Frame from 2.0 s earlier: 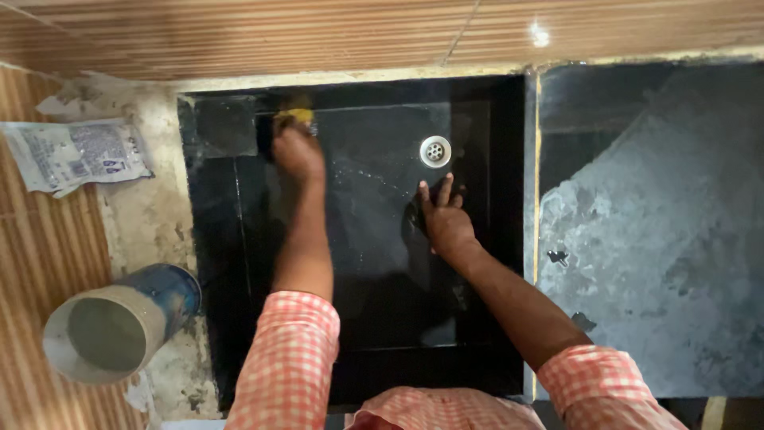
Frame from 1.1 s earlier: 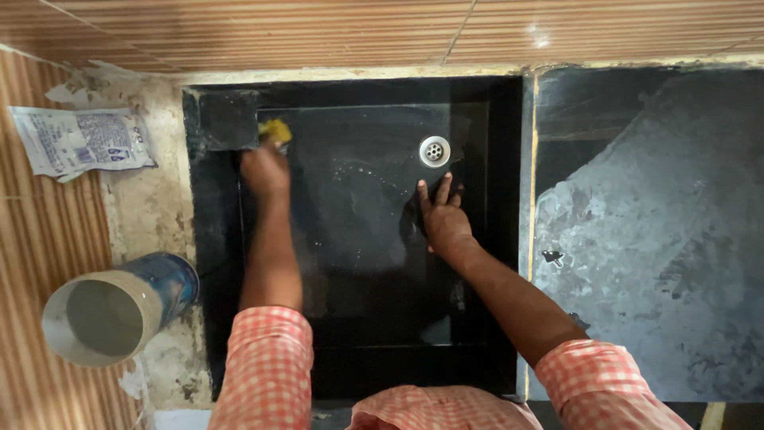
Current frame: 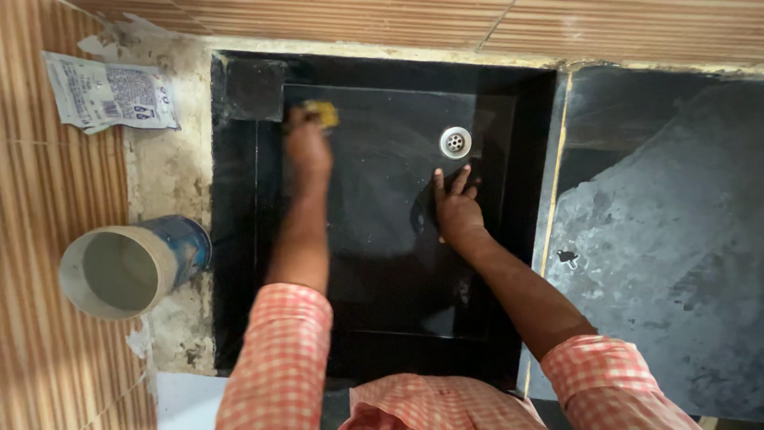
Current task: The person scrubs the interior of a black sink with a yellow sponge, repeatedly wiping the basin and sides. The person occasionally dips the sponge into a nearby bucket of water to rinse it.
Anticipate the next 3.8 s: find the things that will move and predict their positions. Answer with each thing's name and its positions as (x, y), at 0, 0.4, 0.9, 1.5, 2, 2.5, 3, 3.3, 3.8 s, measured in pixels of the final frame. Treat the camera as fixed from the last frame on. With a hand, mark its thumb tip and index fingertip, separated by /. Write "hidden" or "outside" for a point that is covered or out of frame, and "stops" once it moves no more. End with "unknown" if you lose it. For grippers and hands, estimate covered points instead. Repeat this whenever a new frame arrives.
yellow sponge: (320, 113) (294, 168) (414, 157) (286, 208) (393, 207) (367, 238) (402, 177) (357, 287) (368, 178)
left hand: (309, 127)/(309, 122) (296, 180)/(294, 168) (408, 164)/(404, 159) (288, 218)/(291, 218) (377, 223)/(388, 196) (332, 229)/(325, 204) (309, 222)/(328, 191) (305, 224)/(323, 194) (310, 198)/(316, 175)
right hand: (443, 239)/(440, 170) (442, 240)/(437, 172) (442, 240)/(437, 172) (440, 239)/(434, 172) (437, 245)/(434, 180) (383, 253)/(370, 240) (418, 189)/(415, 172) (366, 292)/(351, 282) (370, 180)/(363, 167)

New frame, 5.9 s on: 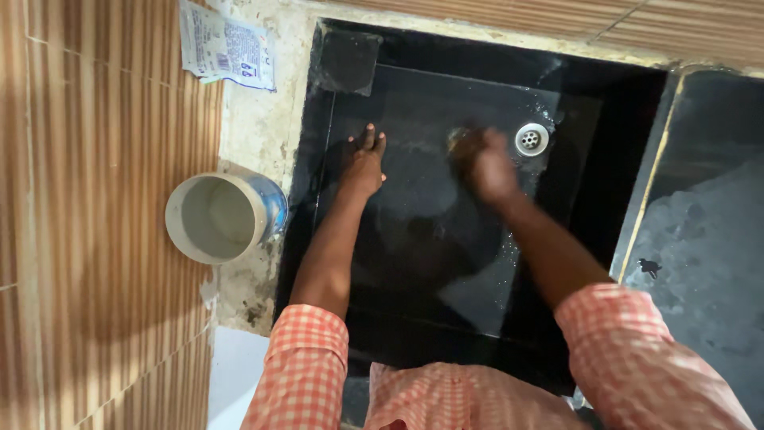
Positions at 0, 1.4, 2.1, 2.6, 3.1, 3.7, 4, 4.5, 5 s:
yellow sponge: (463, 143) (431, 265) (388, 254) (426, 279) (505, 186) (530, 190) (541, 178) (464, 288) (460, 147)
left hand: (383, 177)/(383, 133) (403, 205)/(408, 152) (404, 205)/(412, 151) (406, 205)/(415, 151) (405, 207)/(414, 150) (408, 207)/(416, 150) (407, 210)/(417, 153) (409, 201)/(415, 153) (423, 198)/(401, 147)
right hand: (474, 159)/(476, 137) (448, 291)/(440, 278) (401, 274)/(395, 267) (439, 304)/(443, 299) (513, 185)/(511, 180) (535, 210)/(534, 192) (534, 178)/(545, 170) (469, 301)/(460, 285) (466, 164)/(460, 144)

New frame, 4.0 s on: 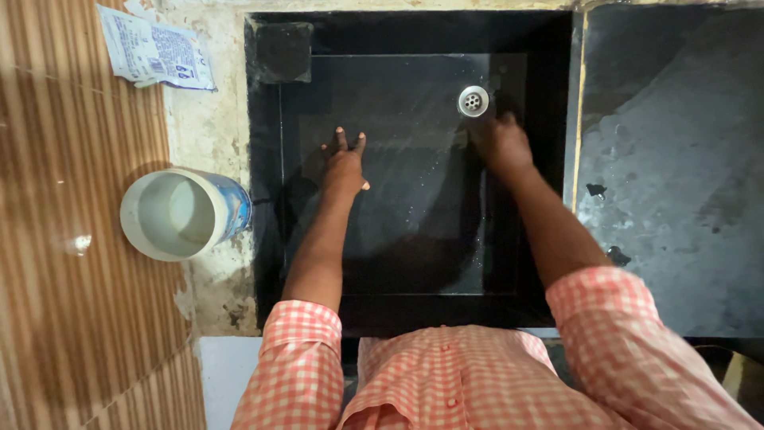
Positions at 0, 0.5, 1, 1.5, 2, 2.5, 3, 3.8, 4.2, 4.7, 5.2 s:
yellow sponge: (483, 129) (437, 249) (399, 115) (346, 54) (458, 43) (496, 51) (497, 118) (496, 118) (397, 133) (484, 46) (374, 54)
left hand: (366, 188)/(362, 131) (366, 179)/(361, 131) (379, 173)/(346, 128) (376, 168)/(343, 124) (376, 168)/(343, 124) (377, 168)/(345, 125) stops
right hand: (477, 131)/(485, 120) (444, 260)/(433, 247) (409, 129)/(399, 112) (359, 76)/(336, 58) (464, 65)/(453, 43) (500, 61)/(500, 63) (497, 117)/(501, 117) (494, 122)/(491, 115) (415, 147)/(401, 124) (483, 75)/(483, 46) (389, 69)/(385, 54)

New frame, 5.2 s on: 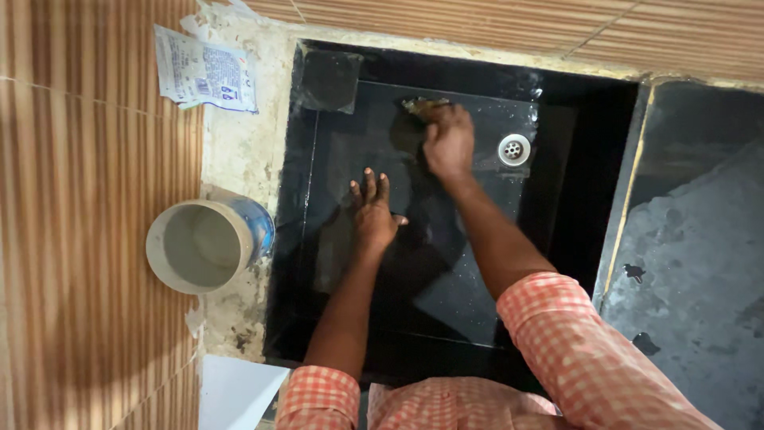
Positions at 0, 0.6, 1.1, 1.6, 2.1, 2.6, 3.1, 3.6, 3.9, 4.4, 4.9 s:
yellow sponge: (423, 110) (390, 122) (514, 115) (404, 137) (544, 143) (464, 230) (472, 225) (513, 175) (498, 191) (558, 152) (445, 104)
left hand: (405, 220)/(381, 172) (405, 223)/(383, 175) (406, 221)/(382, 174) (405, 223)/(382, 175) (407, 223)/(384, 176) (436, 223)/(446, 196) (459, 227)/(471, 211) (500, 164)/(504, 158) (480, 196)/(486, 184) (545, 166)/(545, 167) (430, 117)/(436, 101)
right hand: (434, 127)/(434, 112) (403, 155)/(388, 115) (504, 145)/(509, 114) (409, 161)/(403, 133) (528, 166)/(534, 155) (482, 230)/(482, 200) (499, 257)/(516, 189) (502, 259)/(517, 190) (503, 256)/(518, 188) (503, 256)/(517, 197) (503, 254)/(516, 188)

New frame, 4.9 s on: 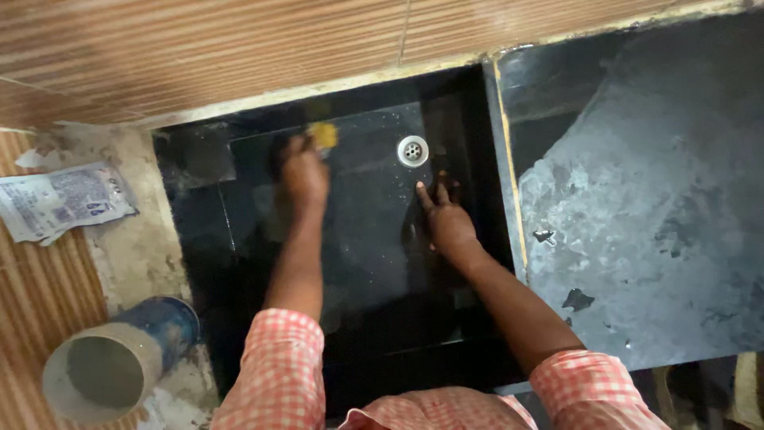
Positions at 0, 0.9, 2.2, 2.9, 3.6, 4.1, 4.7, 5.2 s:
yellow sponge: (321, 137) (454, 133) (422, 256) (404, 219) (318, 175) (413, 307) (391, 247) (250, 196)
left hand: (313, 154)/(312, 138) (446, 145)/(445, 147) (413, 267)/(413, 255) (392, 225)/(393, 222) (315, 188)/(316, 180) (398, 316)/(405, 305) (384, 259)/(385, 253) (242, 205)/(245, 204)
right hand: (436, 245)/(418, 183) (435, 221)/(430, 196) (430, 248)/(422, 189) (446, 253)/(417, 193) (445, 252)/(415, 193) (442, 254)/(411, 193) (438, 243)/(410, 191) (412, 271)/(356, 235)

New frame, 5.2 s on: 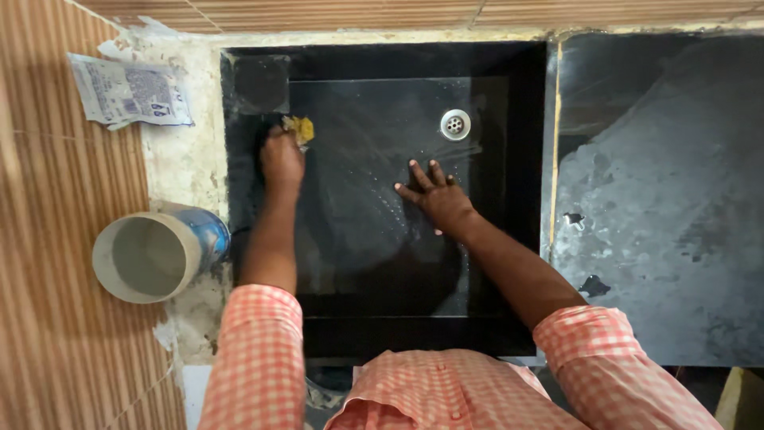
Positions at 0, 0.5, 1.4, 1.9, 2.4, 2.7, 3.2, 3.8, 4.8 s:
yellow sponge: (300, 130) (402, 255) (298, 112) (459, 118) (290, 122) (330, 230) (337, 114) (359, 206) (370, 221)
left hand: (292, 136)/(293, 138) (391, 260)/(394, 258) (293, 121)/(295, 120) (446, 129)/(448, 114) (281, 144)/(281, 129) (319, 232)/(326, 225) (326, 113)/(329, 109) (346, 216)/(350, 205) (337, 208)/(322, 169)
right hand: (442, 231)/(396, 186) (442, 232)/(395, 188) (441, 231)/(393, 186) (440, 228)/(399, 187) (437, 234)/(390, 185) (436, 232)/(388, 185) (437, 232)/(388, 185) (434, 230)/(386, 186) (389, 239)/(362, 224)

